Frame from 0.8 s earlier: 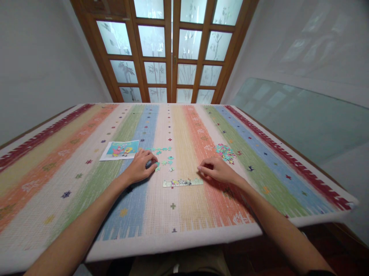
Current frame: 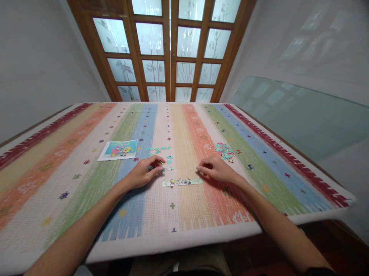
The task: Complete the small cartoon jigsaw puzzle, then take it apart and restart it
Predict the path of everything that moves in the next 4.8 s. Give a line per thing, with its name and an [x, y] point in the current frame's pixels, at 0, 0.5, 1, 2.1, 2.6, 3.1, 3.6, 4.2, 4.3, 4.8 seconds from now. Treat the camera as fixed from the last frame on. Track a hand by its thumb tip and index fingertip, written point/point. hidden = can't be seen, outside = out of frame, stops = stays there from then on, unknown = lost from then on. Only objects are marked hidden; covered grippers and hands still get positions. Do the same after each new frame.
turquoise puzzle piece: [163, 169] [166, 177] stops
left hand: [162, 168]/[164, 167] [166, 176]/[166, 179] [166, 176]/[166, 179] [166, 177]/[165, 180] [165, 176]/[165, 178] [164, 176]/[164, 179] [166, 179]/[164, 180] [166, 179]/[163, 180] [166, 179]/[163, 180] [160, 165]/[153, 173]
right hand: [198, 168]/[200, 174] [198, 169]/[200, 175] [198, 169]/[200, 175] [198, 169]/[200, 175] [199, 169]/[201, 175] [200, 180]/[200, 177] [201, 183]/[200, 180] [202, 184]/[201, 181] [201, 185]/[200, 181] [191, 171]/[192, 173]

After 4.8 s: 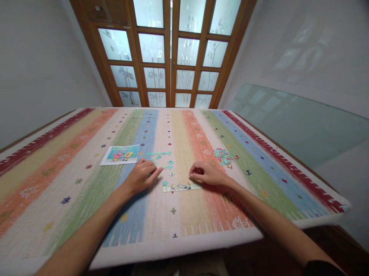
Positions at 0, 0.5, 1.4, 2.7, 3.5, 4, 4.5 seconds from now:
turquoise puzzle piece: hidden hidden hidden [166, 153] [192, 166] stops
left hand: [161, 170]/[154, 178] [139, 158]/[146, 155] [147, 159]/[150, 157] [150, 161]/[149, 163] [149, 165]/[151, 165] stops
right hand: [191, 176]/[192, 178] [173, 163]/[172, 163] [181, 164]/[178, 164] [166, 155]/[165, 155] [191, 165]/[190, 165] stops

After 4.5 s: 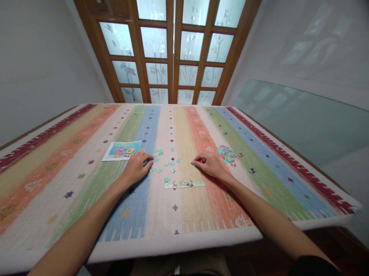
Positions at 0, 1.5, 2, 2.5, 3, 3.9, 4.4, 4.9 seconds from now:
turquoise puzzle piece: hidden [186, 176] [200, 169] [200, 175] [201, 177] stops
turquoise puzzle piece: hidden hidden hidden hidden [153, 158] [180, 175] [200, 171] [201, 173]
left hand: [152, 161]/[154, 161] [178, 174]/[178, 175] [150, 161]/[150, 162] [153, 162]/[151, 162] [153, 159]/[152, 159] [178, 174]/[177, 175] [173, 182]/[171, 178] [172, 187]/[165, 181]
right hand: [193, 162]/[194, 164] [186, 180]/[182, 177] [200, 171]/[197, 169] [201, 177]/[199, 176] [202, 179]/[199, 178] [183, 177]/[183, 176] [202, 171]/[202, 172] [203, 174]/[202, 175]

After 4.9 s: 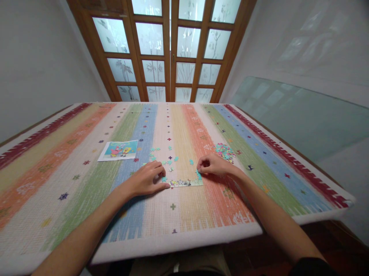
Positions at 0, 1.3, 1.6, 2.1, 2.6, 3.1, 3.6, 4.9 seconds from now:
turquoise puzzle piece: [191, 162] [194, 162] [194, 163] [198, 165] stops
left hand: [169, 186]/[163, 180] [145, 155]/[141, 161] [144, 155]/[141, 160] [146, 157]/[143, 163] [147, 158]/[144, 164] [163, 177]/[160, 175] [167, 189]/[165, 182] [167, 190]/[164, 183]
right hand: [201, 172]/[200, 173] [198, 161]/[194, 160] [195, 165]/[195, 165] [198, 165]/[198, 164] [197, 166]/[197, 167] [199, 169]/[198, 168] [201, 179]/[198, 170] [203, 186]/[198, 168]

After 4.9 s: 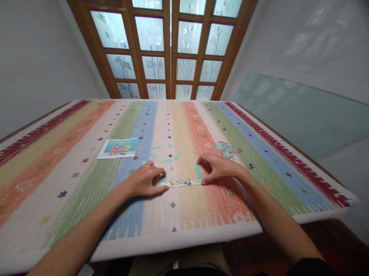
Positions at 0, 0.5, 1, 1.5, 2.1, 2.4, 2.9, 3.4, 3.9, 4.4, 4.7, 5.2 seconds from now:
left hand: [167, 188]/[164, 181] [167, 188]/[164, 181] [163, 173]/[163, 171] [171, 179]/[175, 167] [142, 157]/[149, 153] [152, 158]/[150, 159] [152, 159]/[151, 159] [161, 160]/[165, 154] [171, 165]/[177, 159] [172, 162]/[172, 159] stops
right hand: [203, 184]/[198, 166] [203, 184]/[198, 167] [197, 173]/[199, 167] [198, 162]/[197, 166] [203, 160]/[197, 164] stops

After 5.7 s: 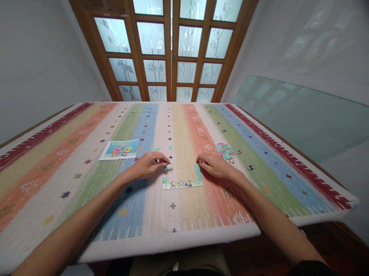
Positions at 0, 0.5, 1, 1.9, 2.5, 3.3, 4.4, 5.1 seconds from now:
turquoise puzzle piece: [167, 167] [165, 175] [165, 176] [164, 175] [165, 177] [164, 176] [165, 172] [177, 174]
turquoise puzzle piece: [197, 167] [197, 167] [197, 167] [197, 167] [197, 167] [197, 168] [184, 173] [185, 167]
left hand: [167, 164]/[169, 166] [167, 173]/[166, 175] [166, 178]/[165, 177] [160, 177]/[161, 175] [166, 185]/[161, 178] [165, 178]/[161, 176] [165, 174]/[163, 174] [176, 176]/[180, 175]
right hand: [201, 163]/[197, 166] [201, 163]/[198, 166] [199, 172]/[199, 167] [203, 187]/[199, 169] [201, 185]/[199, 169] [198, 174]/[200, 167] [188, 174]/[186, 174] [187, 165]/[181, 166]

